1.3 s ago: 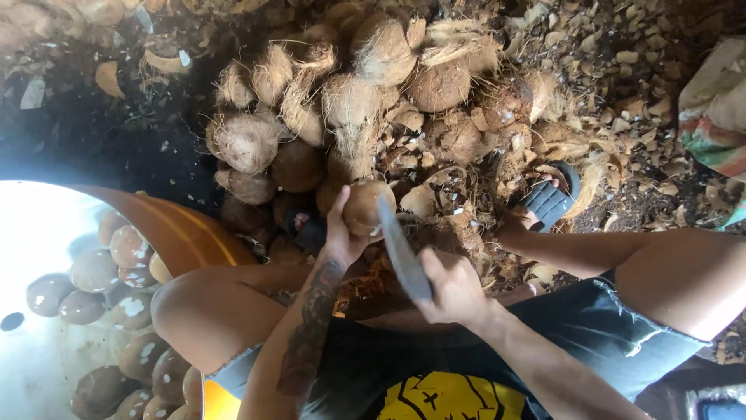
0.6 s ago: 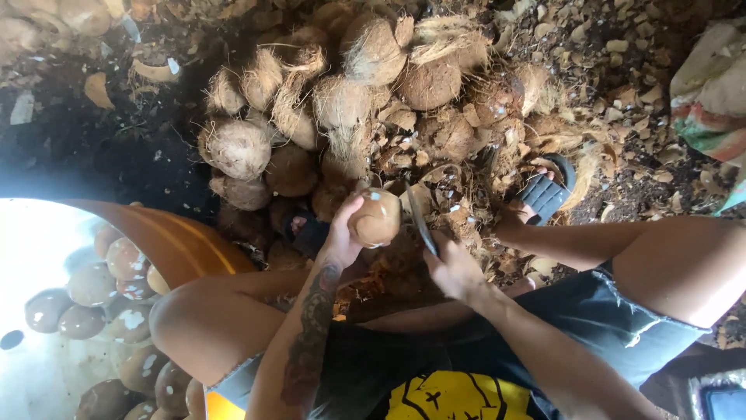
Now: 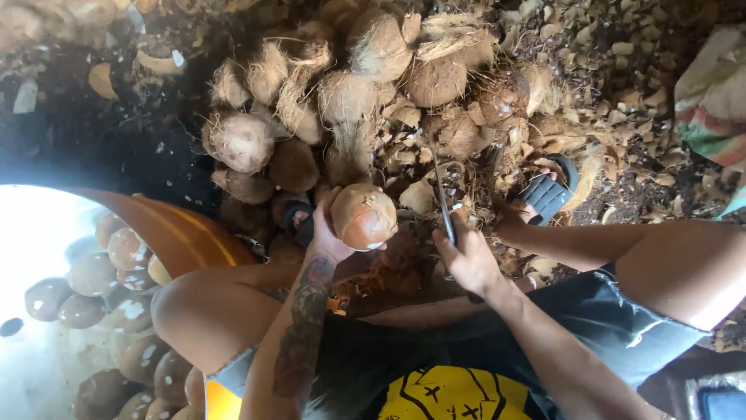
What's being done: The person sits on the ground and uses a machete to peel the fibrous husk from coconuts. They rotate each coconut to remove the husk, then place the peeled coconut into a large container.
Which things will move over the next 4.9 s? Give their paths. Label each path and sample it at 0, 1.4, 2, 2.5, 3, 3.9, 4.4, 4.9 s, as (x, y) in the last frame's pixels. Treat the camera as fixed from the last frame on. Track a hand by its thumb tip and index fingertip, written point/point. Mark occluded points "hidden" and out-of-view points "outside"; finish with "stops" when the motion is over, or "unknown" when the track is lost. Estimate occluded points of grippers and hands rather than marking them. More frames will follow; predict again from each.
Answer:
smooth brown coconut with white patches: (364, 217) (371, 225) (378, 224) (380, 224) (373, 219) (375, 217) (375, 222) (386, 228)
steel machete: (448, 222) (404, 229) (422, 223) (409, 238) (412, 244) (405, 259) (401, 221) (405, 241)
left hand: (335, 191)/(369, 189) (358, 205)/(372, 206) (372, 211)/(376, 189) (386, 216)/(375, 191) (379, 217)/(372, 183) (385, 222)/(370, 186) (389, 228)/(378, 192) (375, 218)/(386, 194)
right hand: (432, 242)/(437, 238) (408, 256)/(419, 266) (417, 236)/(425, 258) (404, 267)/(419, 267) (418, 275)/(424, 263) (405, 281)/(415, 260) (399, 246)/(411, 258) (404, 266)/(422, 251)

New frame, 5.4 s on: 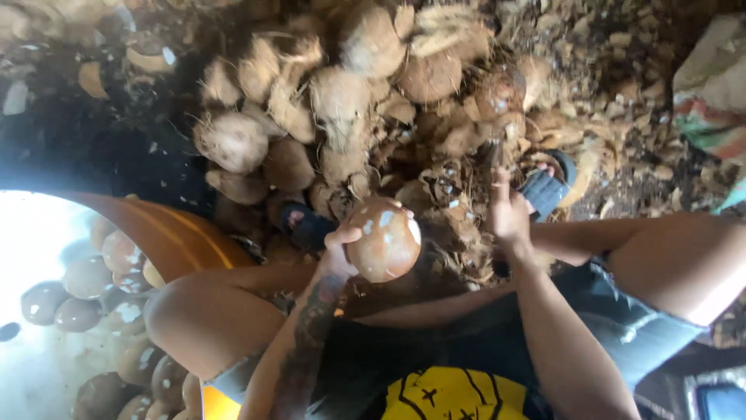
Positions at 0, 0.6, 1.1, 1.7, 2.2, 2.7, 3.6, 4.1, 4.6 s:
smooth brown coconut with white patches: (381, 241) (387, 220) (390, 223) (381, 222) (384, 213) (385, 216) (393, 225) (391, 220) (394, 228)
steel machete: (498, 192) (407, 239) (407, 239) (423, 228) (404, 217) (422, 230) (419, 238) (416, 217) (462, 202)
left hand: (360, 228)/(398, 194) (371, 220)/(388, 199) (384, 225)/(387, 187) (376, 230)/(380, 182) (387, 224)/(374, 181) (372, 218)/(380, 181) (386, 224)/(390, 190) (381, 216)/(388, 189) (378, 240)/(404, 191)
right hand: (484, 162)/(481, 201) (405, 259)/(427, 241) (409, 262)/(431, 252) (421, 246)/(441, 249) (406, 239)/(427, 243) (421, 252)/(433, 243) (419, 261)/(438, 253) (417, 238)/(436, 238) (453, 205)/(463, 238)

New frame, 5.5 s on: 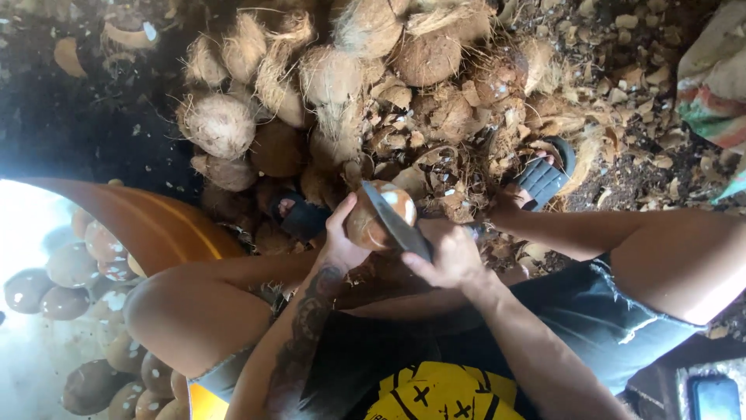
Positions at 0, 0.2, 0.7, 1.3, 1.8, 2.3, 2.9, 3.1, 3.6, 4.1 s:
smooth brown coconut with white patches: (381, 216) (376, 234) (361, 209) (371, 215) (371, 209) (378, 208) (389, 229) (382, 219) (380, 220) (375, 213)
steel machete: (402, 230) (422, 193) (418, 184) (429, 178) (435, 183) (426, 194) (437, 180) (435, 200) (421, 220) (438, 173)
left hand: (352, 196)/(380, 189) (352, 204)/(385, 193) (323, 181)/(378, 178) (332, 189)/(368, 191) (365, 207)/(373, 174) (386, 215)/(374, 176) (384, 248)/(401, 196) (383, 232)/(390, 184) (381, 233)/(389, 190) (375, 212)/(378, 181)
right hand: (402, 260)/(421, 247) (426, 202)/(432, 231) (411, 217)/(431, 198) (411, 202)/(438, 193) (424, 209)/(443, 187) (435, 211)/(425, 210) (434, 219)/(429, 218) (439, 221)/(436, 222) (435, 218)/(425, 213) (437, 193)/(437, 187)

